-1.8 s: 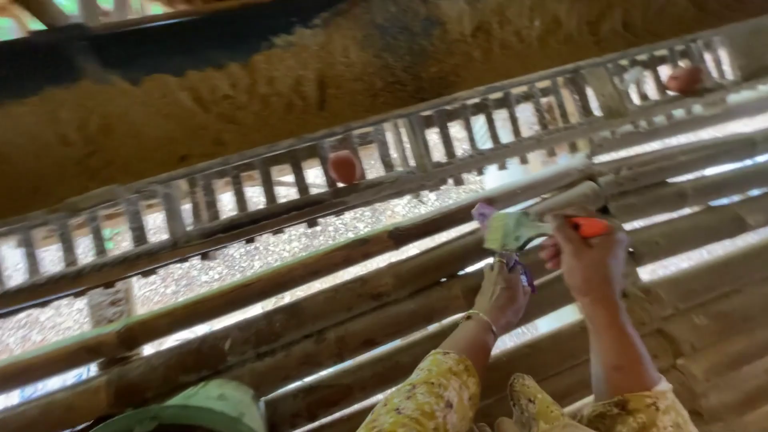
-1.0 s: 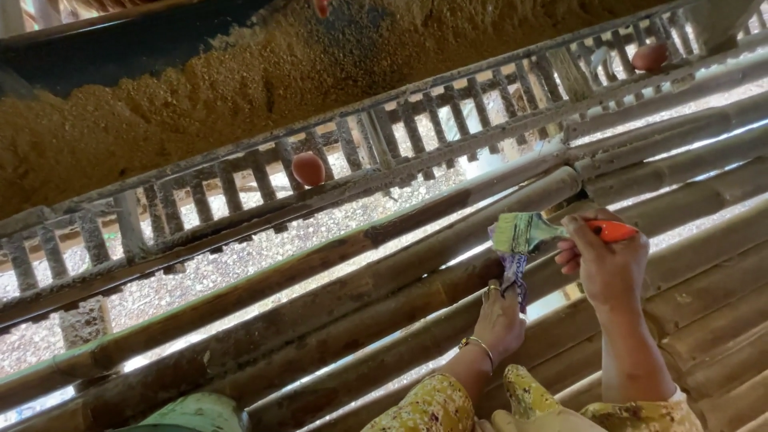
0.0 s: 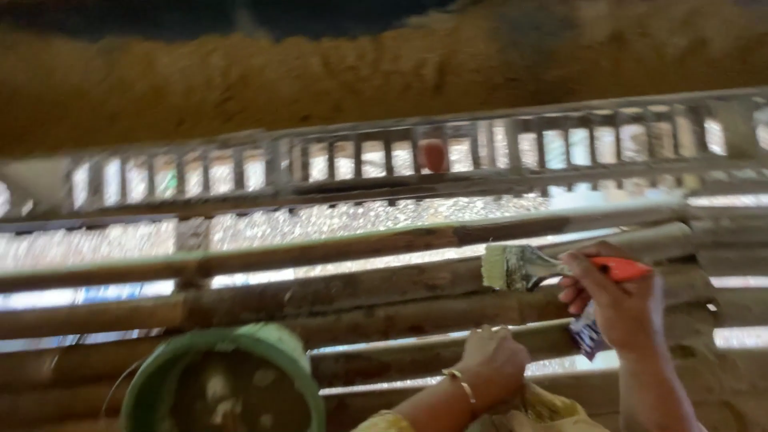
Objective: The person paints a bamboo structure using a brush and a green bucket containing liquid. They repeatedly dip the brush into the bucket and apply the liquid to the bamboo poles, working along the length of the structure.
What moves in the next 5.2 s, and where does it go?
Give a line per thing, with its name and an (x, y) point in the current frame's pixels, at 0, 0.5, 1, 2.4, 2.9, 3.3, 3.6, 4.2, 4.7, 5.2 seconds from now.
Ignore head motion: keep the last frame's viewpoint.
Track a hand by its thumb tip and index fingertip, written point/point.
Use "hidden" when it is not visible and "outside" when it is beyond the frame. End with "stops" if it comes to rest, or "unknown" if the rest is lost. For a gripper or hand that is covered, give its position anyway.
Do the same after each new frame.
paintbrush with orange handle: (559, 268) (371, 297) (220, 333) (205, 405) (184, 412) (105, 413) outside (167, 426) (207, 413) (344, 357)
green bucket: (223, 390) (223, 390) (198, 430) outside outside outside outside outside stops
left hand: (517, 371)/(515, 369) (135, 348)/(136, 332) outside/(71, 415) outside outside outside outside outside outside outside
right hand: (569, 259)/(564, 263) (368, 316)/(376, 300) (220, 327)/(223, 327) (206, 400)/(204, 405) (186, 414)/(186, 411) (107, 430)/(120, 422) outside (166, 431)/(168, 426) (197, 427)/(214, 414) (348, 352)/(358, 364)

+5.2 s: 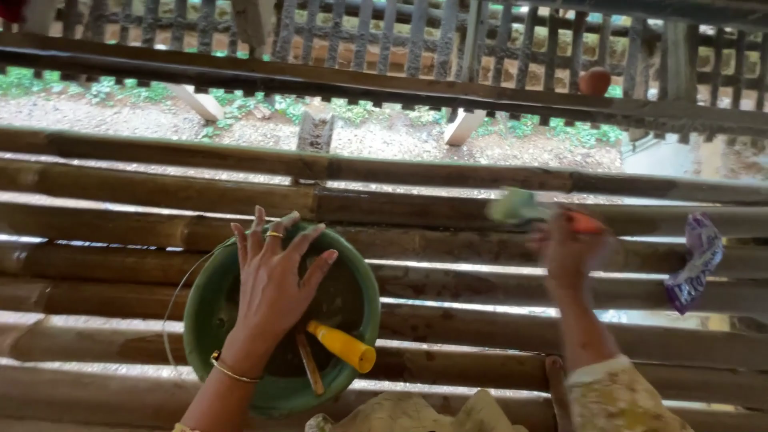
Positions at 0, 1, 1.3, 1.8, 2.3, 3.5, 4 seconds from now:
paintbrush with orange handle: (542, 214) (662, 208) (657, 211) (661, 204) (698, 204) (572, 170) (557, 174)
left hand: (336, 258)/(323, 230) (432, 270)/(405, 259) (440, 266)/(409, 259) (440, 263)/(416, 250) (452, 233)/(441, 220) (445, 228)/(448, 198) (419, 218)/(416, 187)
right hand: (549, 208)/(559, 220) (668, 203)/(663, 210) (660, 206)/(654, 212) (664, 196)/(659, 205) (703, 202)/(699, 196) (564, 175)/(570, 175) (562, 184)/(554, 187)

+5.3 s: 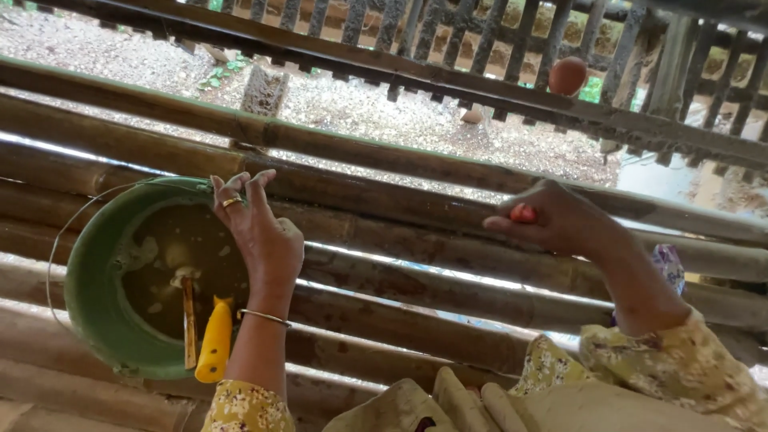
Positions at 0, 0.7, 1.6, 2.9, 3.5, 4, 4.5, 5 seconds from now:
paintbrush with orange handle: (521, 214) (503, 205) (301, 170) (323, 181) (476, 214) (547, 229) (581, 260) (556, 264)
green bucket: (166, 278) (166, 278) (171, 278) (169, 276) (172, 282) (166, 284) (181, 283) (162, 289)
left hand: (271, 229)/(274, 177) (299, 238)/(318, 207) (266, 256)/(235, 216) (265, 269)/(224, 223) (271, 270)/(234, 232) (278, 270)/(247, 231) (300, 260)/(271, 238) (285, 285)/(245, 244)
right hand: (498, 230)/(523, 241) (474, 220)/(488, 232) (285, 166)/(294, 184) (310, 179)/(320, 193) (467, 194)/(468, 208) (555, 206)/(544, 221) (600, 252)/(587, 257) (553, 253)/(549, 262)

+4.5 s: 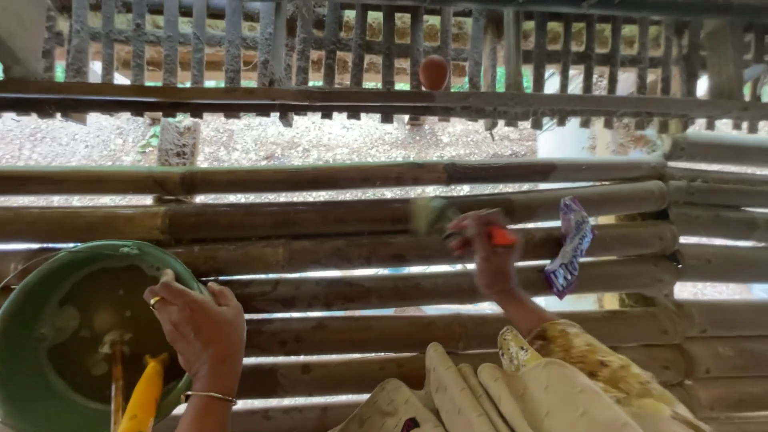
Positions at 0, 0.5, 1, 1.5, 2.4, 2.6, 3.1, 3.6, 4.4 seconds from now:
paintbrush with orange handle: (461, 227) (442, 235) (27, 387) (101, 355) (151, 209) (245, 221) (280, 239) (274, 237) (299, 241)
green bucket: (103, 340) (89, 351) (103, 346) (107, 346) (131, 338) stops
left hand: (208, 288)/(171, 274) (204, 315)/(152, 286) (78, 302)/(79, 261) (95, 286)/(89, 263) (112, 269)/(99, 248) (116, 270)/(100, 248) (118, 271)/(99, 248) (105, 276)/(82, 238) (119, 279)/(62, 232)
right hand: (473, 216)/(466, 223) (436, 226)/(436, 236) outside/(13, 398) (105, 371)/(111, 343) (156, 202)/(157, 200) (250, 219)/(246, 219) (286, 242)/(279, 246) (283, 237)/(278, 238) (307, 237)/(301, 238)

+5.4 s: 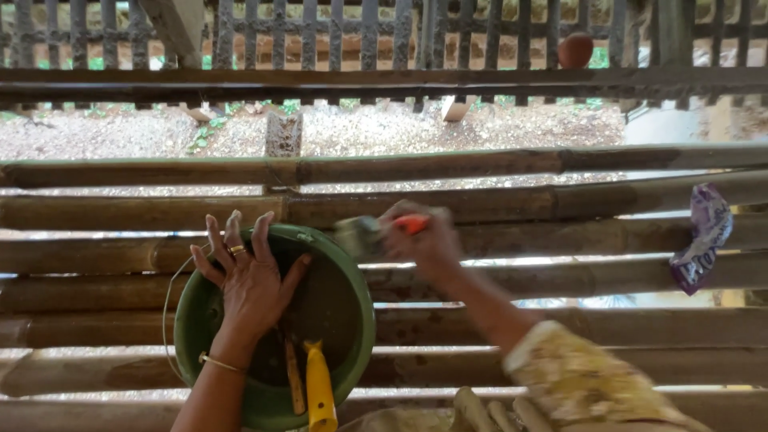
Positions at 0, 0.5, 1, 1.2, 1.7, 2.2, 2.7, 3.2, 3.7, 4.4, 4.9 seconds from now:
paintbrush with orange handle: (382, 232) (386, 249) (370, 224) (425, 227) (449, 229) (504, 285) (549, 273) (577, 256) (572, 262) (651, 203) (548, 200)
left hand: (310, 263)/(266, 215) (301, 261)/(265, 223) (299, 268)/(266, 226) (298, 268)/(264, 225) (294, 269)/(263, 228) (296, 263)/(266, 227) (326, 260)/(290, 234) (329, 263)/(294, 236) (438, 286)/(429, 269) (449, 293)/(446, 269) (432, 297)/(432, 266)
right hand: (384, 228)/(385, 220) (391, 250)/(390, 247) (365, 212)/(382, 220) (424, 207)/(430, 210) (450, 219)/(457, 215) (508, 293)/(505, 297) (552, 267)/(549, 277) (567, 249)/(575, 261) (572, 259)/(561, 262) (633, 198)/(644, 216) (533, 220)/(553, 220)

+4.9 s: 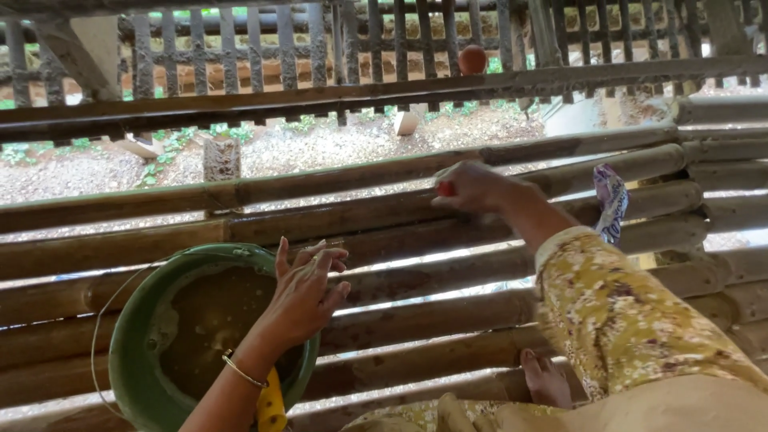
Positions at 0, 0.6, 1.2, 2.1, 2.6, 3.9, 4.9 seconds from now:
paintbrush with orange handle: (448, 188) (339, 307) (328, 243) (364, 259) (353, 277) (461, 250) (340, 222)
left hand: (349, 287)/(348, 259) (197, 252)/(218, 242) (167, 252)/(214, 253) (280, 270)/(247, 255) (304, 277)/(292, 266) (297, 280)/(310, 275) (289, 286)/(256, 213)
right hand: (438, 208)/(456, 206) (338, 304)/(347, 298) (330, 224)/(330, 236) (367, 252)/(367, 258) (352, 278)/(354, 283) (467, 237)/(469, 241) (316, 239)/(336, 238)

